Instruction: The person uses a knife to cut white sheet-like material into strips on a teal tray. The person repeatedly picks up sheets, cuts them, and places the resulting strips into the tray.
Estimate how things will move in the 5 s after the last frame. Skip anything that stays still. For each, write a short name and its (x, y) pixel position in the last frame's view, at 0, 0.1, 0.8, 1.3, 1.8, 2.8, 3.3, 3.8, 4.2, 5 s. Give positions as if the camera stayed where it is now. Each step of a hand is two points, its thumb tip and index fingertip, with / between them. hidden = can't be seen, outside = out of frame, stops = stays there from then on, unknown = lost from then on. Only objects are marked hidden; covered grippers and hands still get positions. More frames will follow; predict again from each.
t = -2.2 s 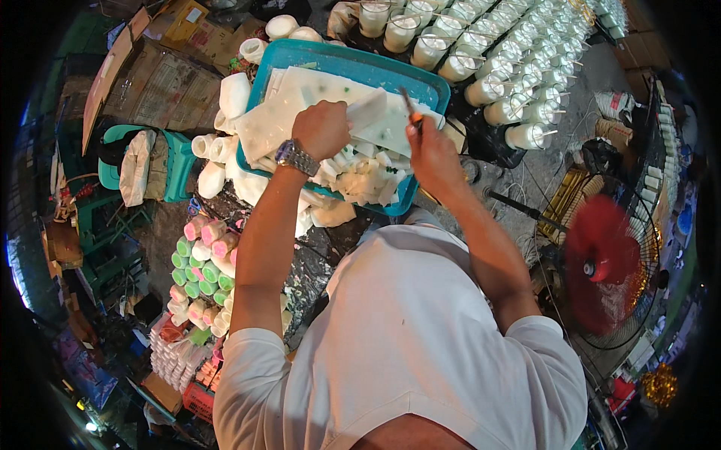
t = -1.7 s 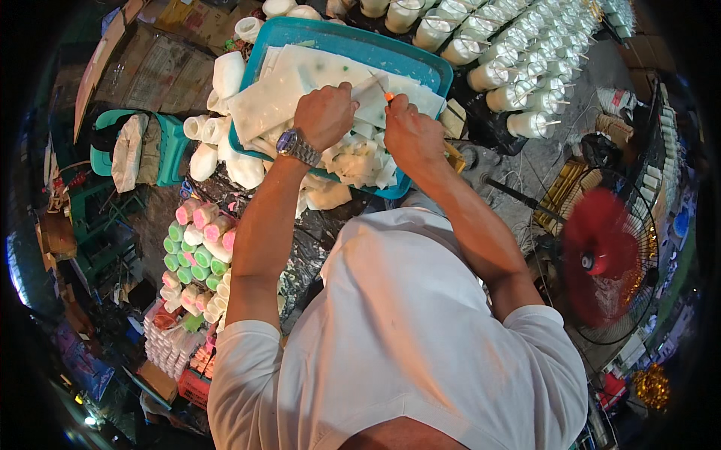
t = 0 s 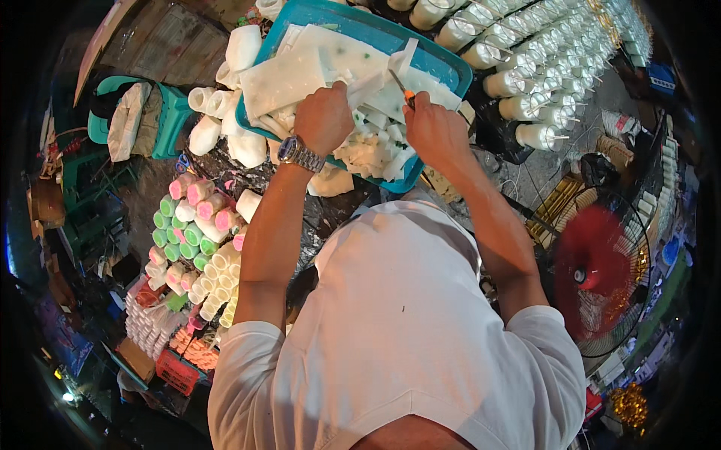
orange and black utility knife: (408, 96) (383, 94) (390, 92) (383, 109) (379, 108) (383, 117) (367, 119) (407, 111) (378, 104) (374, 65)
small white wax sheet: (365, 88) (355, 93) (357, 93) (349, 90) (357, 91) (343, 99) (348, 99) (358, 98) hidden hidden
rectangular white wax sheet: (283, 80) (283, 80) (283, 80) (283, 80) (283, 80) (283, 80) (283, 80) (283, 80) (281, 82) (300, 99)
left hand: (346, 108)/(335, 98) (346, 109)/(334, 100) (342, 114)/(332, 106) (341, 106)/(332, 101) (350, 107)/(340, 102) (343, 111)/(335, 98) (345, 109)/(337, 102) (360, 106)/(359, 97) (302, 104)/(287, 89) (281, 122)/(267, 102)
right hand: (406, 113)/(419, 115) (387, 113)/(401, 115) (390, 111)/(404, 113) (384, 119)/(397, 119) (381, 122)/(389, 122) (382, 126)/(396, 124) (366, 128)/(376, 127) (395, 124)/(407, 126) (382, 115)/(392, 106) (355, 82)/(372, 72)

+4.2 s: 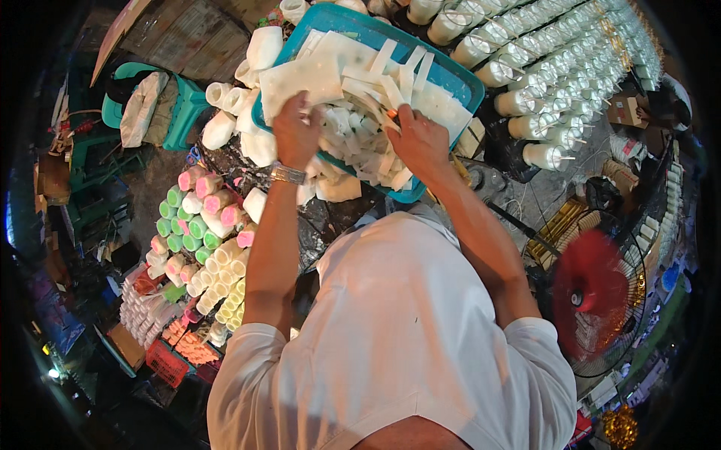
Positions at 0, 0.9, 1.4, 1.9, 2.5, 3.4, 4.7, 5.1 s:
orange and black utility knife: (393, 115) (392, 76) (426, 116) (439, 126) (440, 95) (434, 117) (428, 124) (425, 126)
rectangular white wax sheet: (301, 84) (318, 103) (367, 126) (375, 133) (386, 149) (361, 157) (402, 117) (401, 117)
left hand: (319, 108)/(306, 92) (297, 123)/(285, 103) (344, 139)/(338, 123) (345, 135)/(344, 123) (364, 156)/(364, 141) (347, 176)/(344, 156) (388, 142)/(382, 136) (391, 143)/(383, 137)
right hand: (396, 125)/(406, 117) (372, 91)/(389, 83) (410, 132)/(425, 133) (423, 128)/(447, 135) (434, 108)/(446, 105) (415, 132)/(419, 129) (428, 138)/(442, 140) (431, 134)/(437, 137)

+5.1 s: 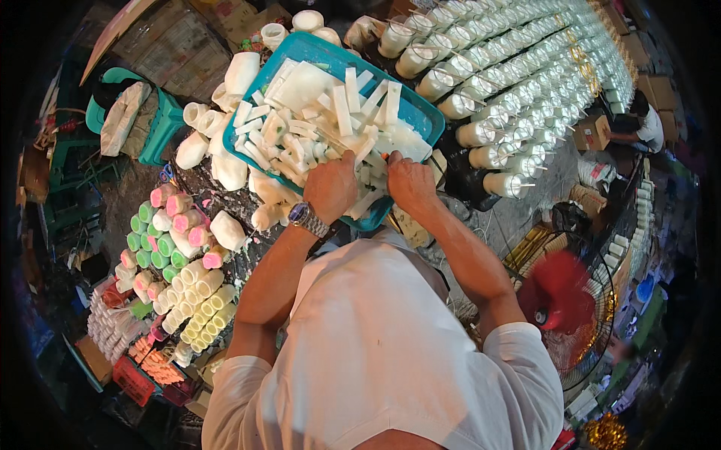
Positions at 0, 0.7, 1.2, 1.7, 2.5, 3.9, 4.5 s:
rectangular white wax sheet: (362, 147) (355, 156) (358, 153) (348, 161) (350, 162) (354, 152) (352, 157)
left hand: (352, 172)/(344, 166) (344, 171)/(337, 167) (344, 173)/(339, 168) (334, 184)/(327, 174) (334, 182)/(329, 173) (337, 173)/(334, 166) (337, 171)/(334, 167)
right hand: (391, 164)/(397, 166) (390, 176)/(403, 173) (392, 177)/(397, 177) (391, 176)/(401, 173) (393, 179)/(406, 176) (389, 170)/(401, 171) (382, 181)/(395, 183)

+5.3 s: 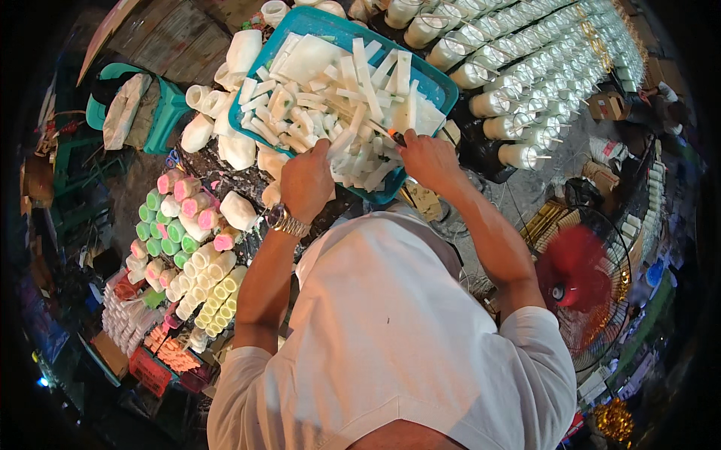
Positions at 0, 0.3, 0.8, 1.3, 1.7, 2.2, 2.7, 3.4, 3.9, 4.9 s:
orange and black utility knife: (394, 135) (377, 129) (392, 114) (395, 126) (388, 130) (396, 125) (386, 137) (376, 133) (389, 125) (373, 137)
rectangular white wax sheet: (346, 136) (334, 151) (360, 128) (366, 117) (368, 118) (361, 120) (362, 122) (356, 117) (350, 115) (342, 123)
left hand: (327, 163)/(325, 149) (321, 172)/(318, 156) (348, 147)/(343, 130) (355, 130)/(352, 116) (355, 133)/(353, 119) (347, 135)/(344, 126) (348, 135)/(343, 132) (344, 135)/(342, 132) (344, 123)/(339, 119) (340, 127)/(336, 119)
right hand: (404, 151)/(413, 148) (394, 135)/(398, 130) (398, 127)/(412, 125) (396, 145)/(413, 148) (394, 146)/(403, 149) (399, 147)/(414, 149) (392, 149)/(404, 153) (383, 151)/(396, 153) (394, 143)/(406, 143) (380, 155)/(389, 155)

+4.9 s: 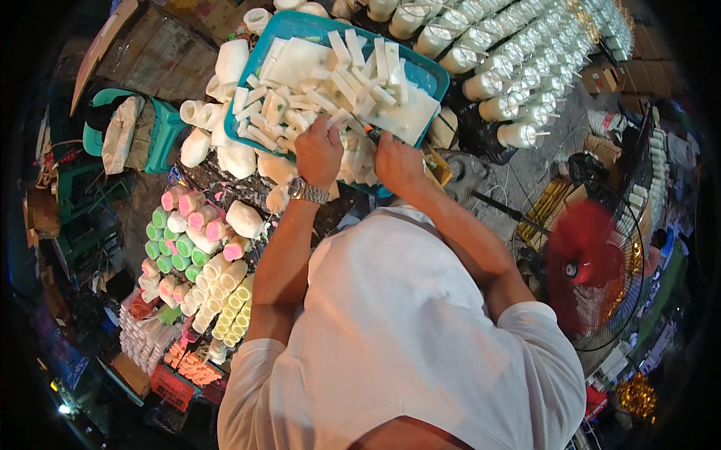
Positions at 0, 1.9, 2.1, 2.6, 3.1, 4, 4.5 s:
orange and black utility knife: (370, 130) (351, 133) (351, 132) (360, 136) (386, 112) (425, 96) (425, 96)
rectangular white wax sheet: (336, 119) (334, 123) (327, 122) (320, 122) hidden hidden hidden
long white wax sheet: (406, 112) (406, 112) (406, 112) (406, 112) (406, 112) (348, 83) (341, 77)
left hand: (335, 124)/(330, 117) (332, 130)/(325, 122) (328, 124)/(320, 119) (306, 118)/(304, 115) (310, 122)/(301, 108) (300, 64)/(279, 60) (283, 77)/(283, 66)
right hand: (378, 147)/(387, 146) (363, 150)/(371, 150) (365, 150)/(370, 149) (365, 150)/(378, 160) (384, 132)/(393, 125) (415, 115)/(434, 99) (420, 120)/(433, 110)

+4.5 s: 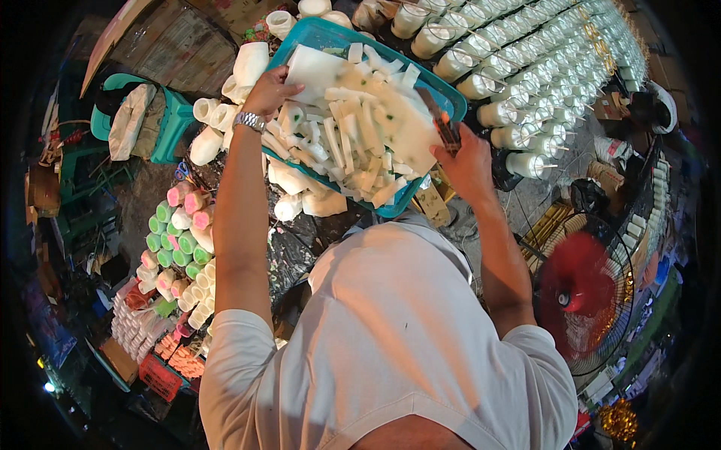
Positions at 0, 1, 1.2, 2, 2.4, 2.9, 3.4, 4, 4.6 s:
orange and black utility knife: (444, 126) (462, 99) (463, 98) (434, 125) (423, 129) (417, 131) (411, 114) (403, 133) (403, 117)
long white wax sheet: (367, 101) (388, 109) (409, 114) (411, 127) (416, 119) (401, 105) (395, 109) stops
left hand: (304, 87)/(305, 75) (341, 107)/(344, 90) (387, 110)/(383, 96) (399, 109)/(391, 100) (391, 109)/(388, 99) (373, 94)/(373, 85) (374, 98)/(373, 89) (372, 98)/(370, 93) (373, 99)/(372, 95)
right hand: (436, 149)/(450, 141) (440, 116)/(448, 106) (442, 115)/(450, 108) (427, 145)/(435, 148) (416, 153)/(424, 152) (415, 152)/(424, 154) (407, 137)/(419, 138) (402, 156)/(409, 153) (398, 140)/(408, 143)

